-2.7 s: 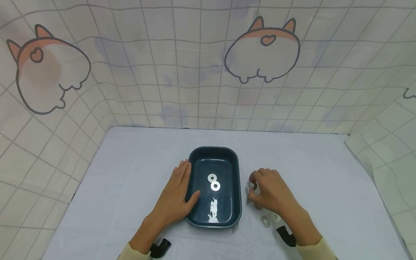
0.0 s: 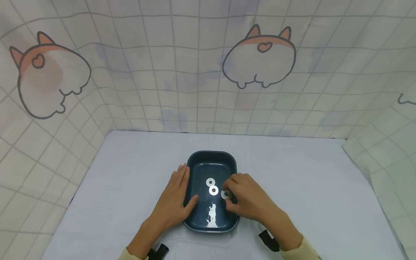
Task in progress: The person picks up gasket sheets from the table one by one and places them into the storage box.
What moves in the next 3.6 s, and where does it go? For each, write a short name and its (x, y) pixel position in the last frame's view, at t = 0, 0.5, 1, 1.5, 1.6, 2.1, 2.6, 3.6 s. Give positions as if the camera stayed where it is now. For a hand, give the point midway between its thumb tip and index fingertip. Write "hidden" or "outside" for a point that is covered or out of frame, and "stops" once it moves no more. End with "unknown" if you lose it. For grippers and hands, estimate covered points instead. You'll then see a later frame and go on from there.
silver metal washer: (226, 194) (225, 195) (220, 198) (215, 199) (214, 199) stops
right hand: (225, 192) (223, 193) (219, 196) (214, 197) (212, 197) (224, 189) (243, 190) (260, 207)

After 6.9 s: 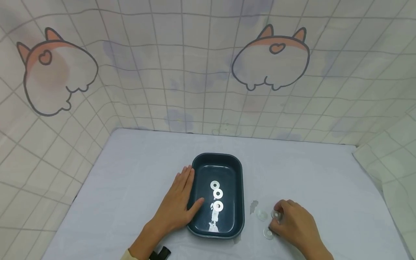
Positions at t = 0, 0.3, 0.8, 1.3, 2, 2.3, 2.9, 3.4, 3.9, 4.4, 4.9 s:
silver metal washer: (276, 214) (274, 212) (269, 208) (263, 203) (258, 198) (255, 192) (242, 187) (233, 190) (230, 189) (229, 189) (227, 183)
right hand: (272, 214) (269, 212) (267, 205) (260, 201) (256, 196) (252, 191) (239, 186) (232, 189) (229, 188) stops

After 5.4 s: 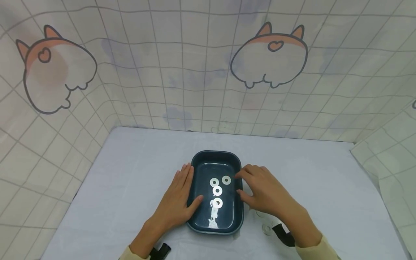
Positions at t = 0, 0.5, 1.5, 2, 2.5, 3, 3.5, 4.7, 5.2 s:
silver metal washer: (260, 212) (260, 212) (260, 212) (260, 212) (260, 212) (260, 211) (260, 212) (260, 206) (259, 201)
right hand: (236, 183) (245, 187) (257, 202) (257, 208) (259, 210) (261, 210) (260, 211) (257, 204) (257, 199)

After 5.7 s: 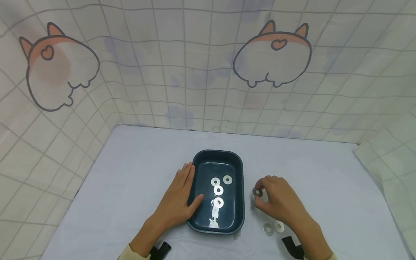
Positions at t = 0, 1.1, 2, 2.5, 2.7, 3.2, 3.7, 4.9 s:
silver metal washer: (257, 192) (249, 183) (234, 181) (234, 180) (234, 179) (232, 179) (227, 184) (228, 196)
right hand: (254, 191) (246, 182) (233, 180) (232, 179) (232, 178) (230, 179) (226, 177) (241, 187)

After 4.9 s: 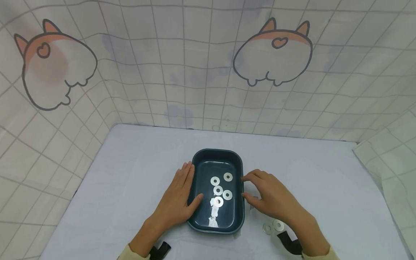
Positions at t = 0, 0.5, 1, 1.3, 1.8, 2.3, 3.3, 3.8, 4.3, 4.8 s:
right hand: (241, 186) (250, 190) (257, 200) (262, 206) (270, 218) (274, 225) stops

